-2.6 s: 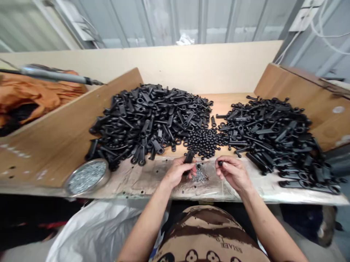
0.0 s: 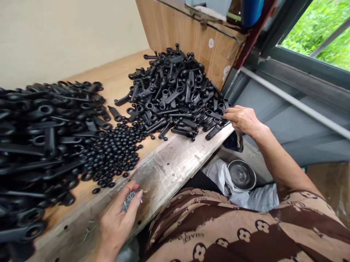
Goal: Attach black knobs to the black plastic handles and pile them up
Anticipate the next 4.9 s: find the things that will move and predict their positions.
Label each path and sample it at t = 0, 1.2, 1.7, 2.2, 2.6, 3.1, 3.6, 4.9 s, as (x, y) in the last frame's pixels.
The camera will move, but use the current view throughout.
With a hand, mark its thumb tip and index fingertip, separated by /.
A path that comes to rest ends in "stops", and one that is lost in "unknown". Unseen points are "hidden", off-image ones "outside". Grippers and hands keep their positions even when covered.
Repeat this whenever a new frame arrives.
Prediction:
black plastic handle: (217, 116) (210, 128) hidden hidden hidden hidden hidden hidden
black plastic handle: hidden hidden hidden hidden outside outside (71, 241) (91, 222)
small black ball knob: hidden hidden hidden hidden hidden hidden (132, 199) (129, 220)
left hand: (139, 194)/(135, 184) (114, 221)/(113, 208) outside outside outside outside (87, 236)/(87, 226) (80, 211)/(110, 220)
right hand: (232, 118)/(225, 121) (215, 122)/(211, 125) (145, 146)/(147, 146) (141, 156)/(147, 155) (146, 157)/(147, 156) (131, 199)/(136, 197) (133, 200)/(130, 198) (129, 227)/(123, 222)

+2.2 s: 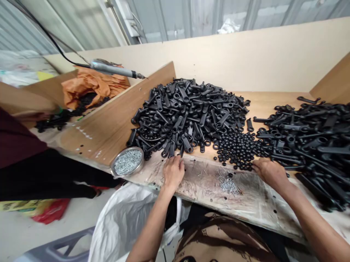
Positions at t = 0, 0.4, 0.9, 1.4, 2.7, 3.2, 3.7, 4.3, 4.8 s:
black plastic handle: hidden (181, 148) (194, 162) (209, 171) (233, 175) (241, 166) (248, 166) (249, 164) (252, 173)
small black ball knob: hidden hidden hidden (257, 191) (262, 204) (255, 195) (253, 194) (253, 193) hidden
left hand: (181, 161)/(181, 157) (183, 154)/(179, 147) (195, 172)/(192, 159) (219, 178)/(217, 173) (242, 168)/(246, 188) (257, 169)/(254, 167) (258, 173)/(255, 159) (265, 170)/(259, 156) (269, 182)/(264, 164)
right hand: (253, 165)/(255, 168) (265, 171)/(262, 170) (235, 185)/(235, 187) (261, 194)/(253, 188) (262, 209)/(256, 200) (254, 201)/(251, 192) (255, 196)/(250, 190) (257, 194)/(251, 191) (258, 199)/(254, 202)

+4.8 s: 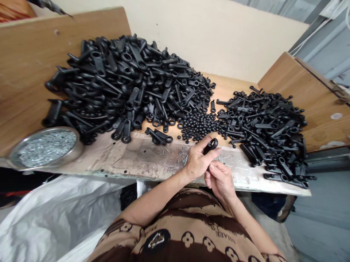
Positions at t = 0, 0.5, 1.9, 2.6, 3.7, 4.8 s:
black plastic handle: (210, 147) (218, 161) (265, 169) stops
black plastic handle: (155, 136) (155, 136) (155, 136) (155, 136) (190, 153) (198, 159)
small black ball knob: hidden hidden hidden hidden (219, 161) (227, 162)
left hand: (220, 150)/(219, 137) (231, 170)/(230, 145) (172, 144)/(170, 137) (140, 146)/(144, 138) (193, 140)/(194, 136) (201, 170)/(204, 167)
right hand: (211, 166)/(208, 169) (224, 172)/(220, 178) (273, 161)/(272, 159) (206, 148)/(208, 150) (221, 160)/(215, 158) (227, 164)/(222, 160)

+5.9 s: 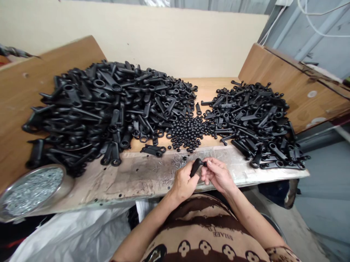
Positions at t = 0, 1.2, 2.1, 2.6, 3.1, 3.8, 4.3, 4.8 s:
black plastic handle: (196, 167) (199, 170) (204, 168) (208, 171) (204, 174) (197, 167) (200, 164) (206, 168)
small black ball knob: (205, 164) (209, 168) (221, 164) (219, 168) (215, 171) (216, 168) (216, 167) (217, 166)
left hand: (197, 173)/(201, 167) (195, 174)/(199, 165) (208, 173)/(212, 170) (211, 175)/(215, 172) (207, 178)/(211, 175) (210, 177)/(207, 168) (210, 172)/(209, 166) (211, 173)/(215, 169)
right hand: (207, 162)/(203, 163) (210, 163)/(207, 167) (220, 170)/(218, 160) (222, 169)/(217, 165) (216, 175)/(215, 165) (210, 182)/(204, 177) (214, 170)/(213, 166) (216, 170)/(215, 164)

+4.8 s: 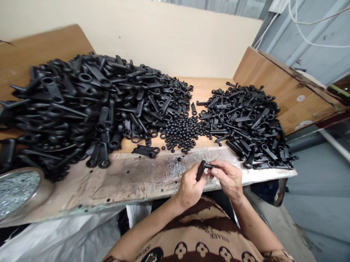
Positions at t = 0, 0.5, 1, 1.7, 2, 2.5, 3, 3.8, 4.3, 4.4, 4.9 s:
black plastic handle: (201, 170) (202, 171) (224, 165) (263, 164) hidden hidden hidden hidden hidden hidden hidden
black plastic handle: (149, 150) (149, 150) (149, 150) (149, 150) (149, 150) (149, 150) (148, 150) (136, 154) (157, 161) (161, 157) (150, 163)
small black ball knob: (213, 167) (209, 168) (233, 167) hidden hidden hidden hidden hidden hidden hidden hidden
left hand: (206, 175)/(210, 171) (200, 173)/(204, 164) (217, 177)/(215, 155) (196, 172)/(192, 161) (163, 170)/(160, 161) (111, 180)/(109, 174) (138, 160)/(142, 152) (141, 160)/(137, 156) (162, 166)/(159, 161) (165, 163)/(162, 160) (159, 169)/(155, 161)
right hand: (212, 171)/(210, 166) (212, 167)/(208, 166) (237, 168)/(233, 166) (270, 163)/(265, 165) (264, 161)/(263, 154) (206, 141)/(204, 141) (212, 143)/(209, 145) (212, 139)/(210, 142) (296, 144)/(298, 142) (291, 144)/(294, 143) (281, 145)/(280, 142)

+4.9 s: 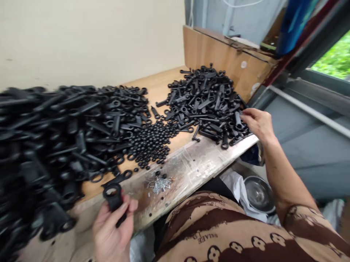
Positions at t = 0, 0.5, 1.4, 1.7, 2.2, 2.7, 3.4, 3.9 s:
black plastic handle: (115, 202) (127, 208) (113, 201) (144, 194) (160, 188) (168, 184) (168, 181) (175, 177)
small black ball knob: hidden hidden (156, 206) (166, 182) (168, 179) (176, 176) (173, 174) (175, 175)
left hand: (128, 202)/(120, 196) (128, 206)/(133, 193) (115, 198)/(111, 192) (151, 199)/(145, 192) (168, 198)/(163, 179) (175, 191)/(172, 182) (171, 187)/(173, 178) (173, 184)/(174, 173)
right hand: (242, 116)/(242, 113) (172, 170)/(169, 171) (158, 208)/(154, 208) (169, 182)/(166, 180) (168, 185)/(166, 182) (175, 182)/(173, 175) (174, 175)/(170, 173) (176, 176)/(174, 178)

